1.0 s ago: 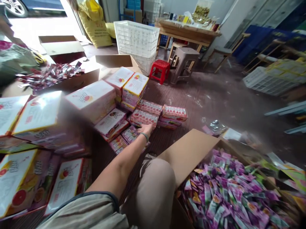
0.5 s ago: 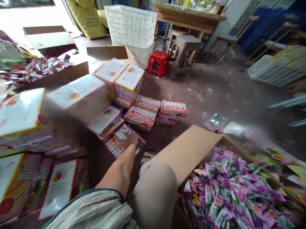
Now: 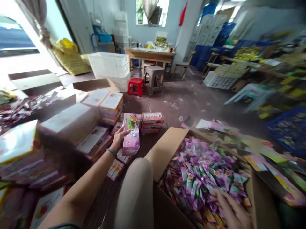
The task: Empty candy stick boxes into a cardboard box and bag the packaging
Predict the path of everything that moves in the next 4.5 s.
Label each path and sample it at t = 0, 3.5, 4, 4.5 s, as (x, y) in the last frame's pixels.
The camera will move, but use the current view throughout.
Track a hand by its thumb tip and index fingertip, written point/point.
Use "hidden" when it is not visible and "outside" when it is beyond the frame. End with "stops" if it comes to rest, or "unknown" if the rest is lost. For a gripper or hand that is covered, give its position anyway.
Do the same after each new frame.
purple passion fruit candy box with clear tray: (131, 133) hidden (252, 176) (226, 133)

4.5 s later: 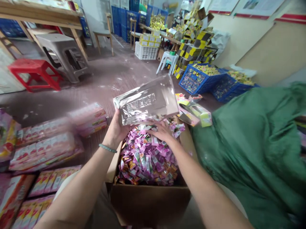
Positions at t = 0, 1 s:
purple passion fruit candy box with clear tray: (146, 102) (116, 91)
left hand: (119, 107)/(129, 108) (89, 109)/(104, 111)
right hand: (148, 132)/(153, 123) (152, 141)/(157, 130)

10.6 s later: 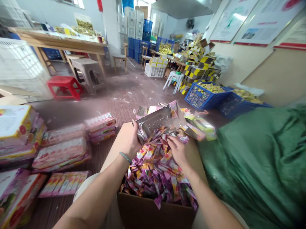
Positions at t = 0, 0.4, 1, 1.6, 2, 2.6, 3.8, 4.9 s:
pink and yellow candy box with clear tray: hidden (159, 123) (151, 124) (138, 121) (137, 118) (125, 113) (111, 113) (112, 117)
right hand: (168, 140)/(165, 137) (145, 135)/(143, 131) (148, 134)/(147, 133) (154, 127)/(150, 120) (144, 109)/(146, 96) (153, 143)/(152, 140) (151, 153)/(155, 143) (155, 142)/(157, 134)

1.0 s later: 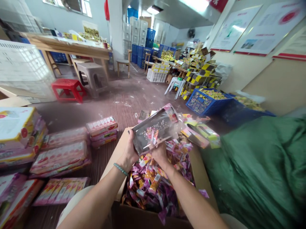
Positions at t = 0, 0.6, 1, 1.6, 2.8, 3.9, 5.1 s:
pink and yellow candy box with clear tray: (155, 129) (143, 126) (142, 123) (130, 118) (116, 118) (117, 121) (119, 120)
left hand: (132, 128)/(144, 128) (122, 129)/(137, 130) (121, 128)/(136, 131) (104, 124)/(120, 121) (93, 124)/(108, 123) (97, 125)/(106, 124) (98, 125)/(105, 123)
right hand: (152, 140)/(151, 139) (159, 133)/(155, 125) (149, 114)/(151, 101) (157, 149)/(156, 146) (155, 160)/(159, 149) (158, 148)/(160, 140) (146, 131)/(147, 130)

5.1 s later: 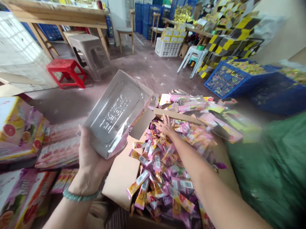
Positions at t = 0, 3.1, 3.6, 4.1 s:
pink and yellow candy box with clear tray: (65, 181) (70, 182) (73, 195) hidden
left hand: (86, 124)/(99, 119) (86, 161)/(83, 173) unknown

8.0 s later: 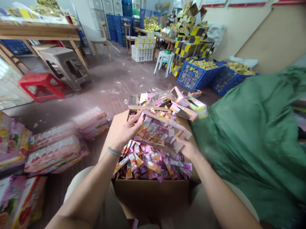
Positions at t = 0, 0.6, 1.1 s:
pink and yellow candy box with clear tray: (160, 132) (163, 125) (152, 113)
left hand: (145, 120)/(144, 112) (140, 113)/(139, 105) (126, 110)/(129, 110)
right hand: (175, 138)/(174, 135) (181, 129)/(178, 123) (182, 121)/(167, 123)

